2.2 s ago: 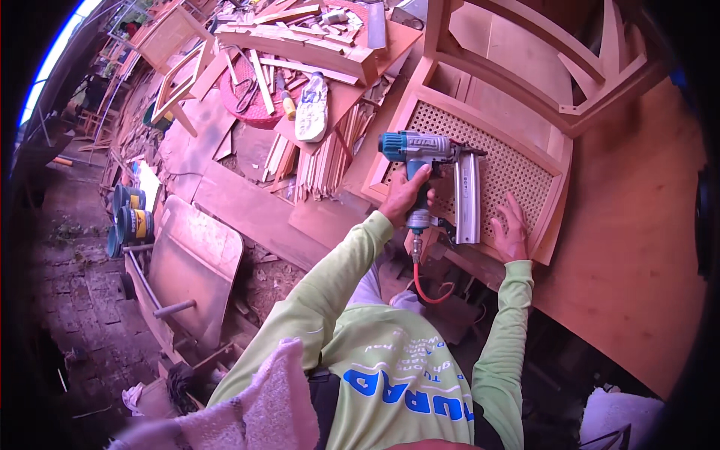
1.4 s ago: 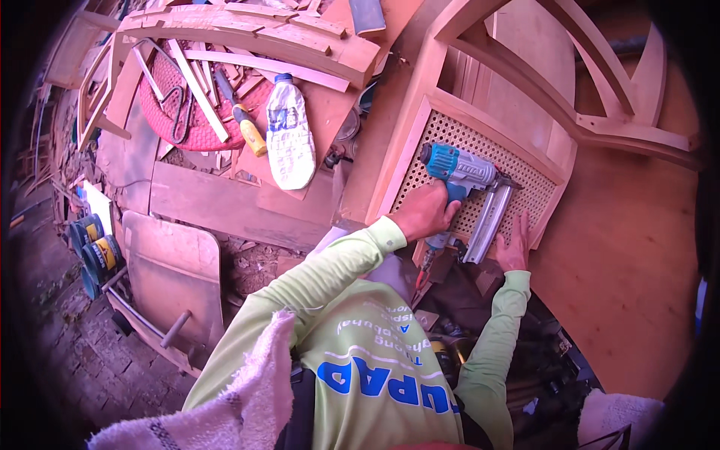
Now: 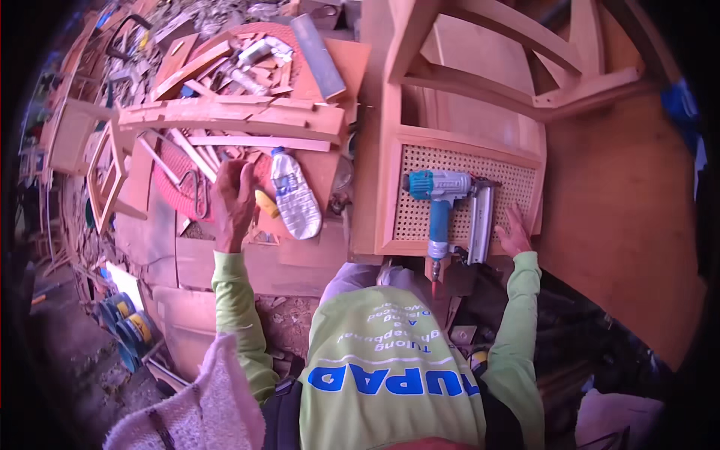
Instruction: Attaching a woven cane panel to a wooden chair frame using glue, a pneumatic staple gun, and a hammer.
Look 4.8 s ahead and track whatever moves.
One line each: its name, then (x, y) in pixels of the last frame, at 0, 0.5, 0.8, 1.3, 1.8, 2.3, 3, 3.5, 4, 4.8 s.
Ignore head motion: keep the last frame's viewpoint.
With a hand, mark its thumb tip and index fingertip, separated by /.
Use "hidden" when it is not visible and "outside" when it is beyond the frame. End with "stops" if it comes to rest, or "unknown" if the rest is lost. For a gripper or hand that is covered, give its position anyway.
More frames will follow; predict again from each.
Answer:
thin wooden strip: hidden hidden hidden hidden hidden hidden hidden hidden (469, 299) (517, 262)
left hand: (251, 166)/(250, 169) (384, 216)/(379, 208) (357, 241)/(354, 234) (447, 295)/(447, 288) (459, 273)/(462, 255) (457, 263)/(461, 244) (453, 244)/(457, 237) (458, 260)/(466, 247) (472, 309)/(477, 302) (475, 250)/(474, 236)
right hand: (498, 229)/(506, 208) (529, 229)/(530, 226) (522, 222)/(522, 219) (487, 251)/(476, 247) (487, 229)/(475, 226) (489, 236)/(480, 232) (497, 234)/(486, 234) (495, 235)/(488, 237) (493, 234)/(480, 236) (521, 253)/(508, 251)

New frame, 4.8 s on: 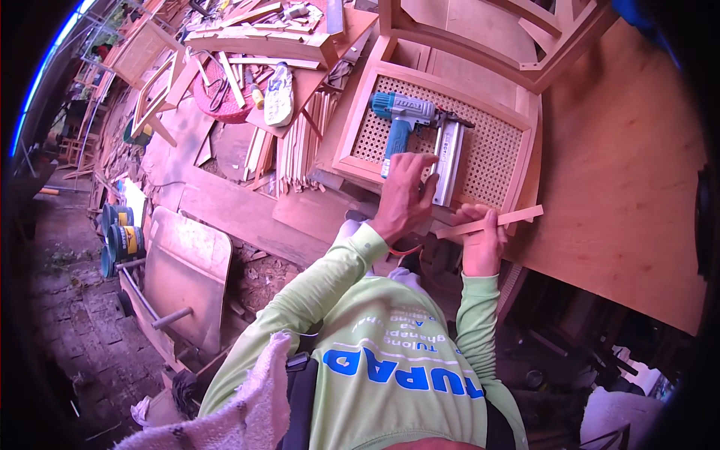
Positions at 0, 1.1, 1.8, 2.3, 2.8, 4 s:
teal and silver pneumatic staple gun: (408, 112) (467, 129) (396, 119) (220, 97) (200, 92) (214, 83)
thin wooden strip: (489, 223) (563, 188) (542, 185) (446, 142) (453, 152) (438, 151)
left hand: (431, 182)/(429, 162) (460, 159)/(450, 141) (407, 153)/(382, 137) (249, 111)/(228, 121) (218, 106)/(201, 118) (189, 103)/(180, 109)
right hand: (494, 210)/(479, 206) (566, 183)/(561, 190) (543, 181)/(540, 190) (446, 141)/(453, 146) (453, 151)/(459, 154) (432, 147)/(441, 151)

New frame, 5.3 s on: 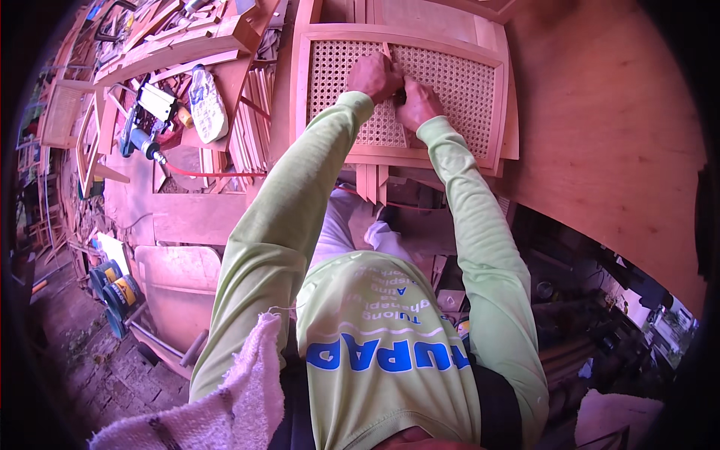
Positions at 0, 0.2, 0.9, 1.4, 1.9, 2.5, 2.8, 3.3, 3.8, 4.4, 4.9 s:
thin wooden strip: (397, 96) (402, 91) (400, 100) (398, 101) (400, 95) (406, 95) (402, 99) (403, 98) (402, 79) (412, 100) (406, 95)
left hand: (397, 69)/(388, 77) (398, 62)/(387, 75) (391, 70)/(382, 68) (399, 69)/(383, 74) (399, 61)/(384, 68) (405, 65)/(391, 65) (401, 67)/(388, 72) (403, 68)/(390, 76) (369, 49)/(357, 53) (406, 64)/(395, 70) (401, 59)/(389, 65)
right hand: (397, 98)/(403, 84) (401, 97)/(403, 82) (397, 122)/(407, 128) (396, 124)/(407, 130) (402, 113)/(411, 114) (409, 116)/(417, 118) (406, 117)/(414, 122) (405, 117)/(411, 122) (395, 76)/(407, 78) (409, 88)/(412, 78) (407, 98)/(414, 97)

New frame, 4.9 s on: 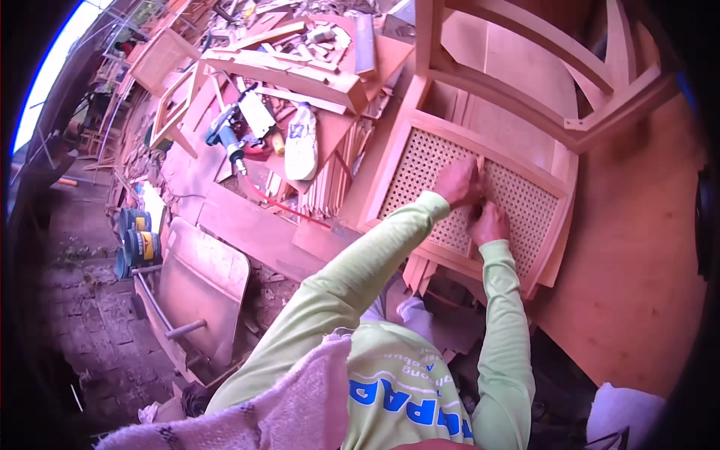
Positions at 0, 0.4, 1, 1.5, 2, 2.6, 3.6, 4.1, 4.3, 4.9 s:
thin wooden strip: (476, 206) (479, 206) (486, 215) (488, 224) (487, 223) (482, 219) (479, 214) stops
claw hammer: (307, 55) (307, 55) (307, 55) (303, 52) (298, 50) (348, 16) (423, 181) (450, 196) (440, 192) (439, 187)
left hand: (483, 173)/(471, 174) (366, 126)/(357, 127) (231, 70)/(231, 77) (326, 63)/(307, 48) (309, 41)/(309, 41) (351, 41)/(354, 15) (433, 199)/(418, 171) (456, 213)/(443, 185) (455, 211)/(440, 183) (444, 209)/(434, 179)
right hand: (476, 208)/(481, 209) (477, 207)/(481, 212) (484, 217)/(491, 223) (485, 228)/(491, 235) (484, 228)/(489, 233) (480, 221)/(485, 226) (476, 215)/(480, 218) stops

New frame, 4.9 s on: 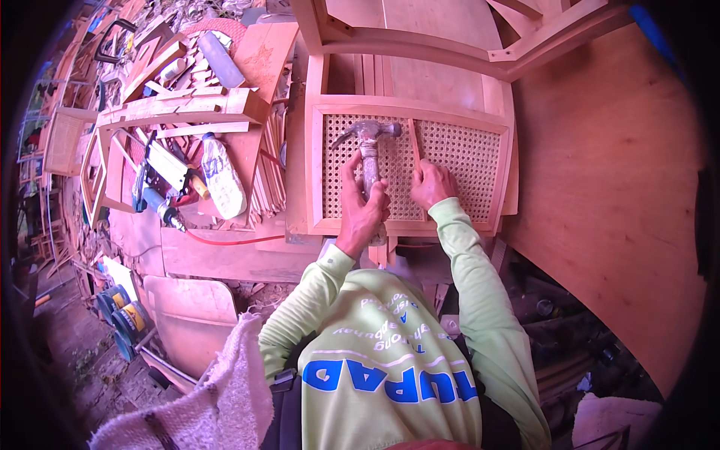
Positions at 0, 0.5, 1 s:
claw hammer: (370, 163) (370, 233) (378, 243)
left hand: (383, 183)/(362, 155) (379, 253)/(362, 222) (381, 274)/(378, 244)
right hand: (416, 174)/(421, 172) (411, 158)/(413, 154) (414, 153)/(417, 154)

